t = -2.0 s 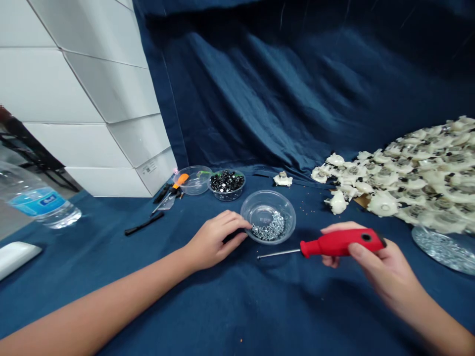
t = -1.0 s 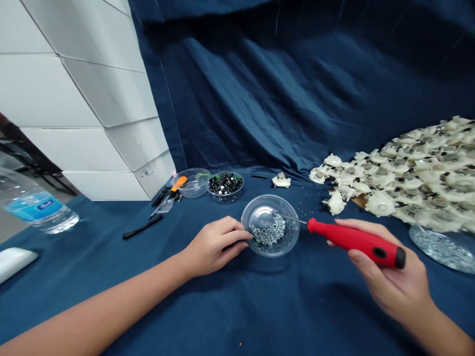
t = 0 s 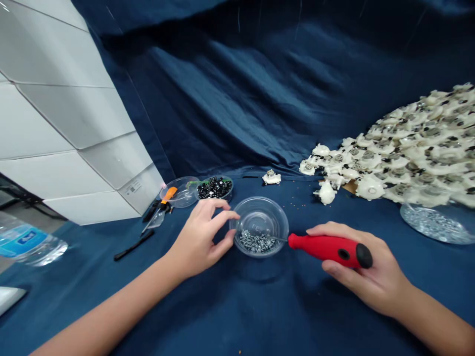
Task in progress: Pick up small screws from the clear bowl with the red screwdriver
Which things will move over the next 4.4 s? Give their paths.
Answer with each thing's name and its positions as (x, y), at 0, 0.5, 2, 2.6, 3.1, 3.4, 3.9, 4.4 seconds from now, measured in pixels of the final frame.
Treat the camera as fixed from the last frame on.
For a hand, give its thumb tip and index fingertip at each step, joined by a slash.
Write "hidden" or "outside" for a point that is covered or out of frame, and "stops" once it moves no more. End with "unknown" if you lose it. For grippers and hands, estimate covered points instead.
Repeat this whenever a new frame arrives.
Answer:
red-handled screwdriver: (319, 246) (319, 255) (343, 222) (336, 236) (330, 245) (337, 242) (369, 223) (338, 241)
left hand: (235, 230)/(242, 222) (267, 268)/(260, 245) (285, 283)/(251, 269) (285, 288)/(279, 249) (275, 272)/(264, 263) (278, 274)/(261, 269) (293, 256)/(251, 255) (287, 218)/(263, 240)
right hand: (317, 261)/(311, 238) (318, 267)/(308, 245) (356, 210)/(339, 214) (347, 226)/(334, 228) (335, 242)/(326, 237) (344, 236)/(331, 234) (384, 208)/(364, 210) (342, 238)/(333, 233)

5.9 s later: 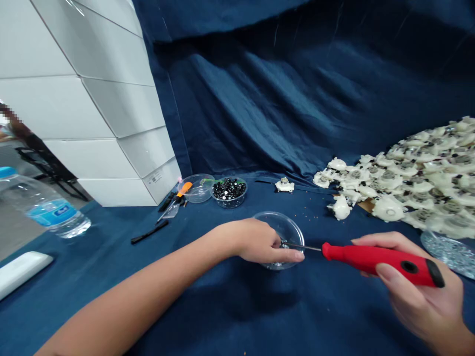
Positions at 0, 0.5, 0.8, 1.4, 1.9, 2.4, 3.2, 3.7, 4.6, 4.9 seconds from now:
red-handled screwdriver: (365, 259) (357, 250) (357, 245) (352, 249) (349, 249) (346, 248) (345, 249) (342, 248) (358, 236) (369, 234)
clear bowl of small silver screws: (276, 240) (277, 240) (278, 231) (279, 231) (278, 232) (277, 231) (278, 232) (283, 232) (280, 232) (278, 232)
left hand: (308, 262)/(268, 265) (294, 281)/(274, 266) (289, 271)/(291, 230) (287, 266)/(280, 252) (283, 262)/(272, 257) (294, 265)/(271, 262) (298, 247)/(277, 254) (301, 222)/(281, 238) (301, 223)/(273, 230) (296, 229)/(273, 239)
right hand: (370, 256)/(356, 249) (362, 245)/(353, 243) (360, 244)/(354, 238) (354, 248)/(348, 242) (352, 248)/(345, 244) (349, 249)/(343, 244) (348, 250)/(343, 244) (349, 242)/(338, 241) (376, 228)/(355, 225) (382, 223)/(366, 227)

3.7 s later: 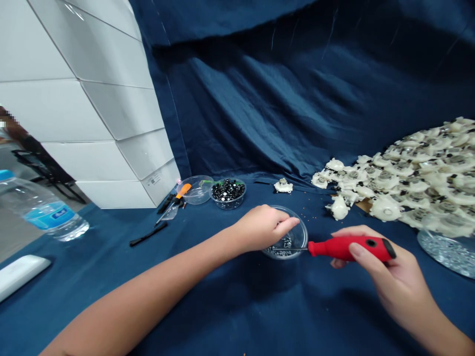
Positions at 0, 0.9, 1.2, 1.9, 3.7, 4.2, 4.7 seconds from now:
red-handled screwdriver: (340, 247) (356, 236) (366, 233) (346, 249) (362, 251) (354, 254) (349, 251)
left hand: (299, 222)/(280, 238) (299, 223)/(271, 230) (295, 230)/(272, 239) (292, 249)/(283, 246) unknown
right hand: (346, 242)/(336, 240) (373, 228)/(353, 225) (378, 223)/(363, 226) (351, 240)/(344, 243) (367, 245)/(360, 243) (353, 251)/(350, 244) (351, 249)/(346, 243)

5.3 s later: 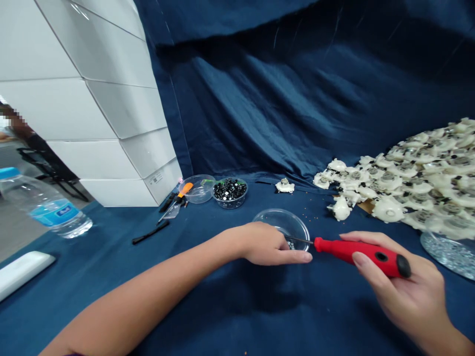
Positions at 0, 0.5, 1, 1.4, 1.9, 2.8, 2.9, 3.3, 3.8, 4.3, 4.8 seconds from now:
left hand: (315, 264)/(273, 267) (300, 254)/(282, 261) (299, 255)/(299, 249) (302, 254)/(295, 251) (302, 254)/(286, 257) (293, 255)/(276, 262) (293, 256)/(276, 263) (294, 259)/(273, 268) (298, 258)/(281, 260) (300, 258)/(293, 252) (300, 258)/(289, 254)

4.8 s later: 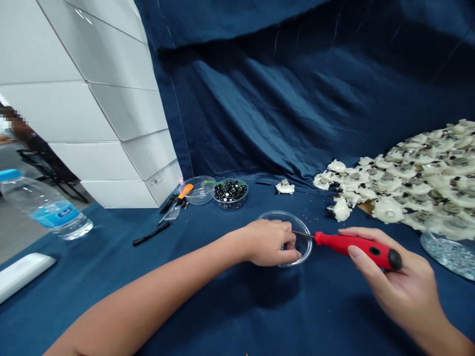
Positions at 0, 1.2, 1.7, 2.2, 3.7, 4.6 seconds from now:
left hand: (301, 258)/(290, 255) (296, 259)/(273, 265) (298, 258)/(283, 259) (298, 252)/(290, 247) (298, 258)/(273, 264) (298, 258)/(290, 254)

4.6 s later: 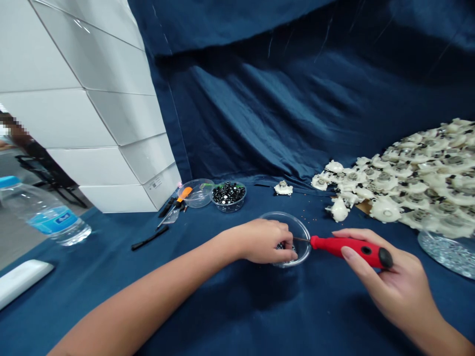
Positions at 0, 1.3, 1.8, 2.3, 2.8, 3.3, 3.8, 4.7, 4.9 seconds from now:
red-handled screwdriver: (340, 247) (337, 248) (335, 247) (327, 243) (327, 242) (333, 241) (328, 240) (327, 241) (323, 241)
clear bowl of small silver screws: (284, 239) (282, 243) (278, 241) (271, 238) stops
left hand: (296, 260)/(289, 256) (289, 263)/(274, 270) (288, 263)/(266, 268) (281, 249)/(277, 244) (281, 252)/(284, 235) (282, 251)/(281, 235) (283, 250)/(280, 241) (285, 250)/(272, 255) (285, 251)/(268, 256)
right hand: (342, 247)/(337, 240) (340, 248)/(335, 240) (337, 249)/(332, 241) (329, 251)/(322, 232) (328, 250)/(321, 235) (335, 247)/(330, 234) (331, 246)/(326, 233) (329, 247)/(323, 235) (327, 248)/(321, 234)

